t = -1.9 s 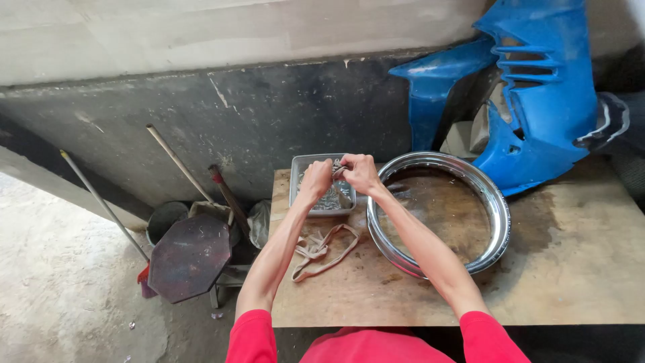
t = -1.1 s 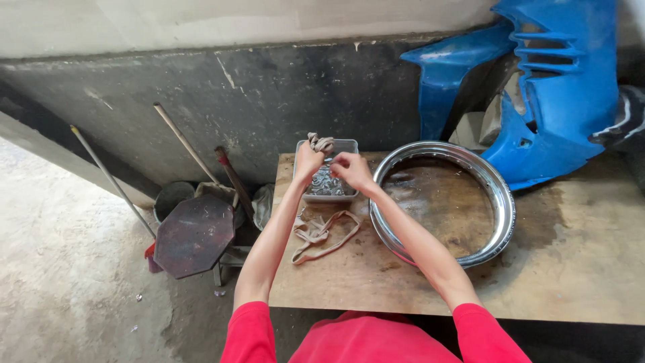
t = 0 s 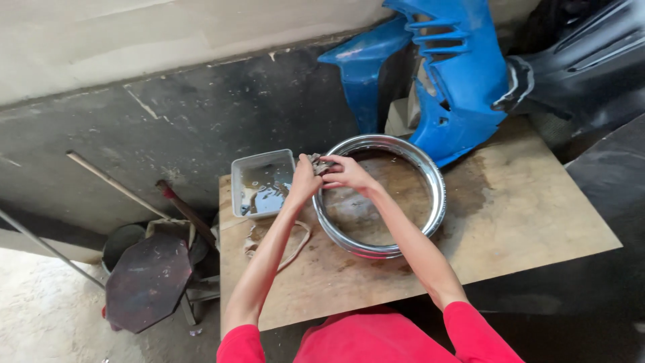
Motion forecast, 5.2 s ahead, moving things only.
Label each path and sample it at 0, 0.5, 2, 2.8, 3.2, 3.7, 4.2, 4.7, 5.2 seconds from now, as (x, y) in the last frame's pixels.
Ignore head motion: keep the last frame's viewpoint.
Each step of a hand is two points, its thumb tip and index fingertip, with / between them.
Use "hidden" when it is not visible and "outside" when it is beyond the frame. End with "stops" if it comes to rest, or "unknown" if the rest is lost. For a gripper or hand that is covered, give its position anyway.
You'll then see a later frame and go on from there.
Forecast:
wet grey-brown rag: (321, 165) (397, 155) (346, 137) (414, 146) (437, 169) (418, 152) (363, 136) (321, 172) (331, 203)
left hand: (316, 180)/(306, 159) (390, 172)/(387, 150) (322, 185)/(319, 168) (321, 186)/(327, 166) (331, 170)/(345, 153) (331, 159)/(336, 139) (319, 181)/(321, 165) (304, 181)/(307, 164) (311, 178)/(317, 168)
right hand: (321, 179)/(319, 159) (402, 156)/(399, 145) (351, 139)/(342, 139) (419, 151)/(417, 142) (438, 173)/(442, 165) (424, 153)/(419, 145) (367, 138)/(358, 135) (331, 171)/(319, 172) (333, 207)/(325, 206)

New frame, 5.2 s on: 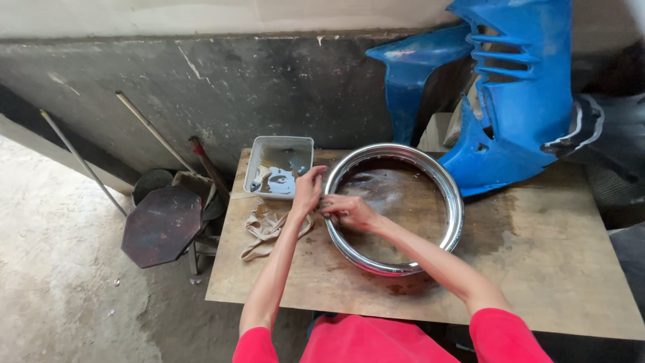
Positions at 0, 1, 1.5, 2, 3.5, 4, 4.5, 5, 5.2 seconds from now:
wet grey-brown rag: (329, 210) (391, 155) (331, 195) (341, 172) (399, 165) (422, 186) (388, 164) (333, 181) (338, 184)
left hand: (318, 177)/(327, 168) (320, 186)/(330, 175) (320, 187)/(332, 171) (319, 190)/(330, 172) stops
right hand: (330, 213)/(321, 211) (395, 163)/(392, 156) (339, 194)/(329, 189) (350, 170)/(343, 168) (412, 168)/(409, 166) (436, 185)/(432, 180) (396, 164)/(397, 158) (337, 180)/(337, 173) (343, 182)/(342, 176)

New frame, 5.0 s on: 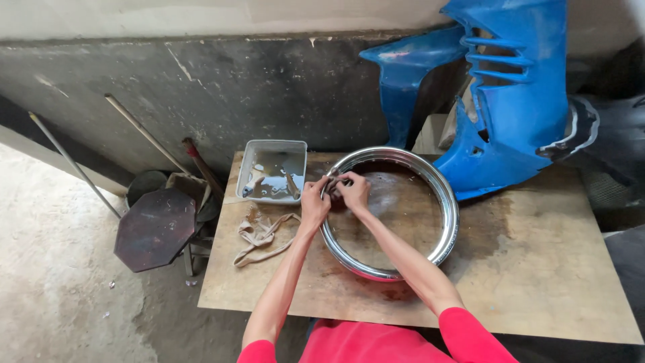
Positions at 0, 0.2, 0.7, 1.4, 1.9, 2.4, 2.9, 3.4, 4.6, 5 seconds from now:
wet grey-brown rag: (335, 187) (339, 189) (334, 199) (341, 229) (334, 215) (399, 262) (438, 220) (456, 211) (433, 176) (440, 200)
left hand: (325, 197)/(328, 177) (324, 199)/(327, 176) (323, 202)/(327, 184) (322, 201)/(330, 184) (321, 201)/(329, 187) (336, 182)/(342, 163) (335, 184)/(343, 164) (339, 175)/(342, 163) (336, 198)/(324, 181) (345, 174)/(345, 159)
right hand: (339, 185)/(338, 179) (344, 186)/(343, 181) (326, 199)/(329, 195) (333, 227)/(336, 221) (332, 221)/(330, 215) (403, 272)/(394, 269) (434, 220)/(437, 221) (454, 221)/(470, 209) (442, 173)/(440, 160) (456, 200)/(454, 199)

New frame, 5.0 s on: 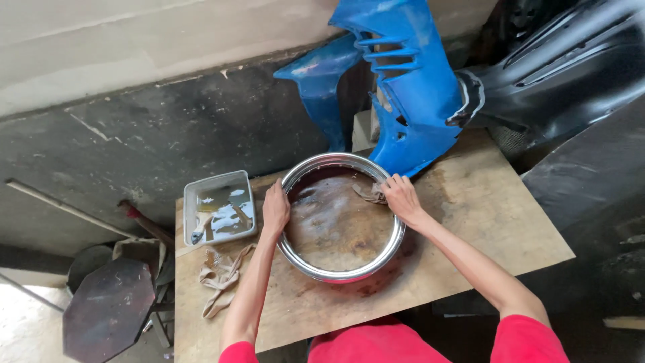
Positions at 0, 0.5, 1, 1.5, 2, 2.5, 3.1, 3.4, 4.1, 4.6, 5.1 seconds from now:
wet grey-brown rag: (374, 193) (342, 172) (303, 182) (349, 178) (383, 211) (380, 220) (383, 199) (365, 176) (280, 190) (278, 225) (304, 259)
left hand: (282, 193)/(279, 179) (278, 197)/(278, 180) (277, 197)/(276, 179) (277, 198)/(276, 180) (277, 200)/(278, 182) (278, 209)/(280, 191) (280, 214)/(280, 196) (281, 215)/(279, 197) (271, 214)/(270, 196) (255, 218)/(263, 203) (261, 225)/(270, 218)
right hand: (387, 188)/(385, 188) (342, 162)/(344, 165) (300, 176)/(304, 177) (357, 167)/(356, 169) (392, 210)/(386, 206) (395, 206)/(373, 201) (392, 193)/(384, 184) (371, 167)/(362, 155) (290, 179)/(279, 184) (287, 230)/(273, 233) (303, 264)/(291, 259)

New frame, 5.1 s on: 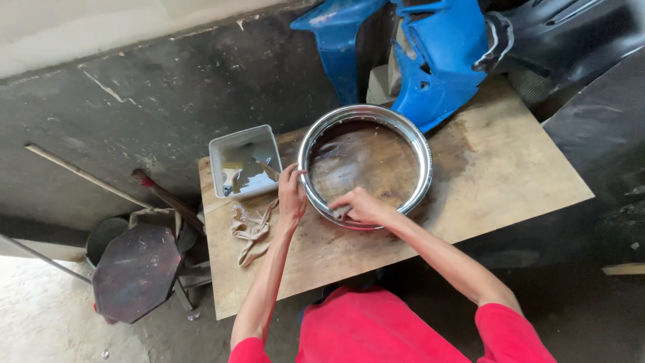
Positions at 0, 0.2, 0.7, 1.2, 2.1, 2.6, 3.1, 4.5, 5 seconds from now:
wet grey-brown rag: (342, 211) (309, 192) (344, 208) (349, 219) (419, 146) (335, 160) (254, 151) (250, 176) (250, 176)
dark sandpaper piece: hidden hidden hidden hidden hidden hidden hidden (314, 154) (410, 119)
left hand: (297, 181)/(306, 173) (294, 186)/(305, 171) (303, 185)/(312, 174) (320, 188)/(327, 182) (321, 184)/(329, 183) (349, 178)/(333, 144) (246, 162)/(249, 150) (303, 147)/(304, 139) (310, 162)/(303, 143)
right hand: (342, 215)/(329, 212) (313, 203)/(311, 191) (344, 210)/(346, 212) (351, 225)/(347, 225) (422, 151)/(416, 152) (342, 154)/(332, 145) (268, 153)/(254, 140) (314, 148)/(316, 139) (407, 115)/(399, 109)

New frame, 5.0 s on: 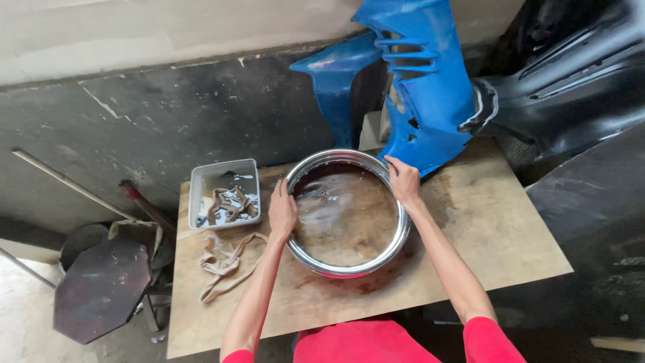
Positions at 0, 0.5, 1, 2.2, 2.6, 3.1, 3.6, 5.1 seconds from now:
dark sandpaper piece: (394, 169) (375, 172) (365, 166) (386, 178) (341, 158) (387, 179) (354, 160) (328, 160)
right hand: (391, 165)/(384, 158) (380, 183)/(373, 168) (370, 181)/(362, 162) (377, 197)/(383, 177) (348, 175)/(336, 158) (377, 199)/(386, 181) (360, 182)/(353, 160) (339, 176)/(322, 160)

